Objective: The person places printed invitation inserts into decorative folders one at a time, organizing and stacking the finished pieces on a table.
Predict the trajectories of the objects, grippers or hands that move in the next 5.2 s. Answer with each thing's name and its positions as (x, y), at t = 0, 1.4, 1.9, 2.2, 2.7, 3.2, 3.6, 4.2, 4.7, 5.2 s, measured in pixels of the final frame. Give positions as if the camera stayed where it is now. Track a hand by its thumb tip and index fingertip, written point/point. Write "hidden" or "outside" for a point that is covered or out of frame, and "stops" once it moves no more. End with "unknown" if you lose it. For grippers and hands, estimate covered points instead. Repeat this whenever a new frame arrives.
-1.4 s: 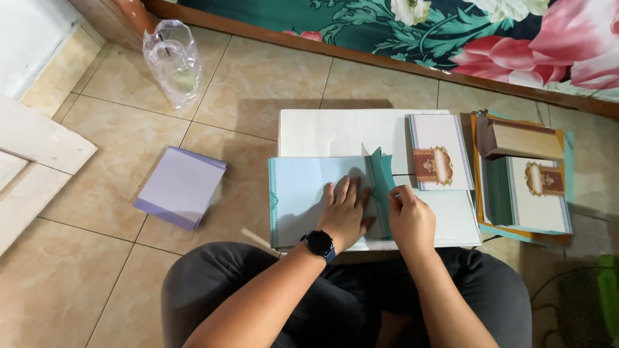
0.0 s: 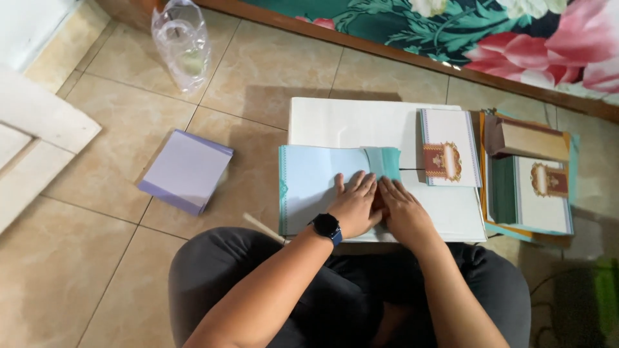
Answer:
teal and white invitation card: (339, 191) (348, 189) (335, 188) (334, 188) (332, 191) (331, 192) (335, 192) (453, 151) (445, 150) (445, 150)
teal and white invitation card: hidden hidden (371, 191) (371, 191) (371, 191) (371, 191) (371, 191) (345, 196) (344, 190) (338, 191)
left hand: (381, 212)/(375, 183) (365, 183)/(356, 187) (320, 159)/(312, 175) (318, 178)/(302, 157) (346, 181)/(337, 157) (345, 178)/(335, 152) (347, 178)/(338, 153) (369, 199)/(371, 174) (375, 214)/(379, 180) (369, 208)/(375, 177)
right hand: (391, 215)/(380, 183) (402, 212)/(407, 186) (342, 232)/(331, 200) (347, 213)/(347, 195) (352, 194)/(351, 167) (357, 248)/(368, 213) (357, 216)/(373, 200) (481, 173)/(489, 167) (385, 207)/(412, 190) (378, 218)/(405, 185)

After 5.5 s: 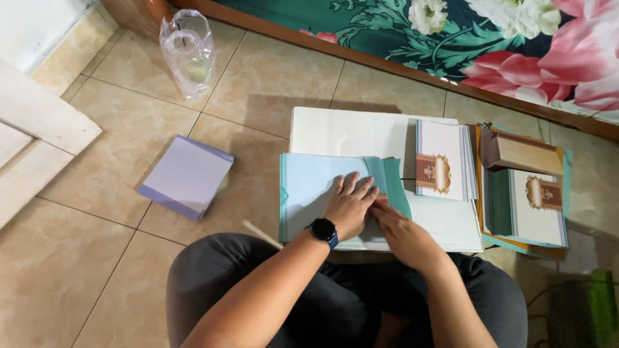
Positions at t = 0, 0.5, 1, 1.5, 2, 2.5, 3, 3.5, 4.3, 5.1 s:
teal and white invitation card: (339, 198) (337, 195) (340, 195) (338, 196) (323, 205) (329, 201) (330, 204) (325, 204) (378, 181) (447, 166)
left hand: (361, 212)/(377, 189) (377, 215)/(367, 192) (378, 214)/(371, 181) (382, 195)/(377, 173) (300, 180)/(295, 164) (309, 182)/(304, 174) (333, 195)/(328, 168) (336, 180)/(321, 165) (340, 153)/(329, 145) (376, 213)/(380, 187)
right hand: (382, 224)/(369, 211) (383, 188)/(377, 159) (392, 243)/(400, 251) (387, 221)/(392, 199) (342, 233)/(343, 209) (347, 227)/(355, 197) (342, 201)/(349, 174) (334, 264)/(345, 219) (410, 210)/(413, 211) (390, 213)/(409, 199)

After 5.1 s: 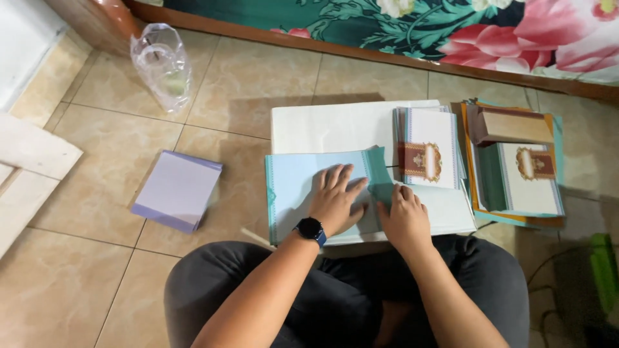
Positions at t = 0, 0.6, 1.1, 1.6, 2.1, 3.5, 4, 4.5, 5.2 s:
teal and white invitation card: (329, 195) (320, 199) (322, 198) (315, 196) (313, 199) (316, 196) (318, 191) (321, 198) (319, 197)
left hand: (363, 206)/(366, 179) (354, 202)/(370, 174) (359, 203)/(360, 186) (361, 207)/(356, 189) (367, 196)/(355, 179) (365, 192)/(359, 172) (364, 177)/(359, 175) (308, 187)/(298, 168) (329, 178)/(324, 154)
right hand: (378, 205)/(397, 188) (366, 214)/(374, 191) (379, 208)/(381, 192) (375, 187)/(364, 161) (375, 254)/(384, 224) (381, 203)/(385, 187) (378, 212)/(370, 184) (346, 227)/(349, 199) (336, 188)/(339, 161)

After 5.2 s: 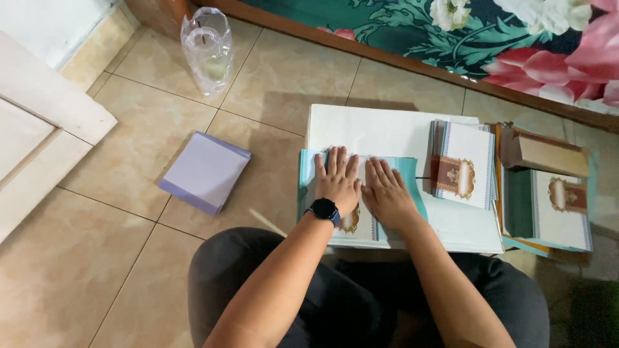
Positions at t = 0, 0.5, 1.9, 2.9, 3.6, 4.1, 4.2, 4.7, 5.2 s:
teal and white invitation card: (348, 197) (346, 198) (469, 156) (467, 165) stops
teal and white invitation card: (402, 184) (402, 184) (402, 184) (367, 195) (355, 195) (344, 195) (344, 196) (346, 196) (336, 187)
left hand: (358, 179)/(355, 155) (359, 178)/(353, 153) (370, 171)/(375, 161) (394, 214)/(398, 189) (385, 210)/(388, 183) (385, 203)/(385, 178) (387, 203)/(382, 175) (385, 198)/(383, 174) (329, 179)/(317, 160)
right hand: (364, 190)/(369, 164) (359, 260)/(376, 224) (483, 187)/(491, 182) (404, 210)/(422, 195) (401, 211)/(393, 194) (393, 235)/(391, 208) (397, 254)/(399, 231) (393, 223)/(404, 209) (358, 234)/(361, 207)

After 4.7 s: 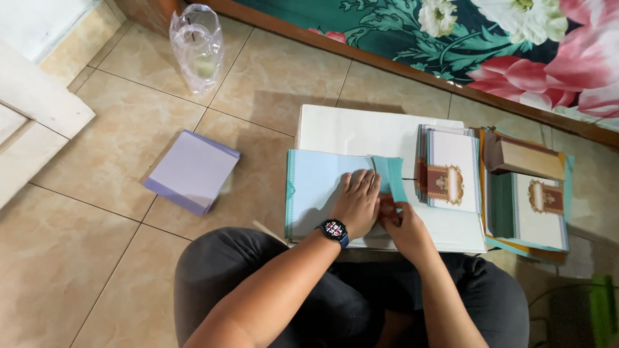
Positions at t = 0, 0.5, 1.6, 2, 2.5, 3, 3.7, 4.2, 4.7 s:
teal and white invitation card: (341, 195) (330, 187) (323, 189) (320, 187) (345, 155) (414, 172) (444, 179) stops
teal and white invitation card: hidden (371, 195) (371, 195) (371, 195) (371, 195) (371, 195) (359, 195) (346, 197) (345, 197)
left hand: (377, 199)/(376, 175) (322, 179)/(310, 160) (322, 175)/(307, 147) (311, 149)/(286, 131) (329, 138)/(324, 129) (379, 174)/(374, 158) (389, 216)/(393, 195) (371, 209)/(380, 183) (378, 201)/(377, 182)
right hand: (384, 223)/(395, 210) (351, 233)/(354, 206) (326, 247)/(340, 212) (324, 248)/(331, 212) (345, 219)/(381, 185) (442, 204)/(454, 184) (392, 210)/(414, 196) (394, 218)/(385, 204) (389, 220)/(385, 196)

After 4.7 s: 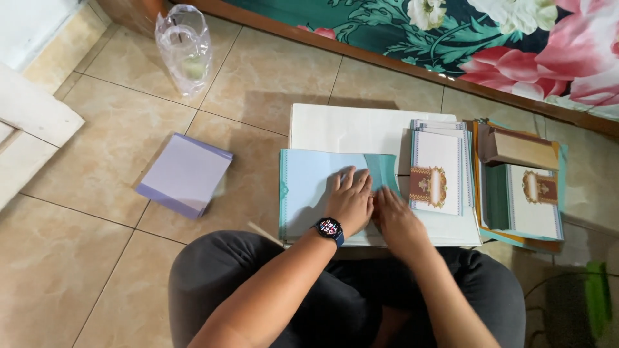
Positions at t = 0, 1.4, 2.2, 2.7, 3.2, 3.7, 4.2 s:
teal and white invitation card: (336, 195) (334, 193) (339, 195) (349, 192) (327, 192) (329, 195) (329, 198)
left hand: (370, 197)/(369, 178) (367, 198)/(367, 178) (376, 199)/(371, 182) (372, 161)/(362, 165) (313, 177)/(304, 142) (337, 179)/(328, 155) (338, 172)/(322, 150)
right hand: (382, 216)/(377, 191) (379, 194)/(387, 184) (383, 207)/(390, 187) (395, 217)/(392, 191) (348, 225)/(349, 199) (341, 197)/(351, 168) (360, 199)/(373, 187)

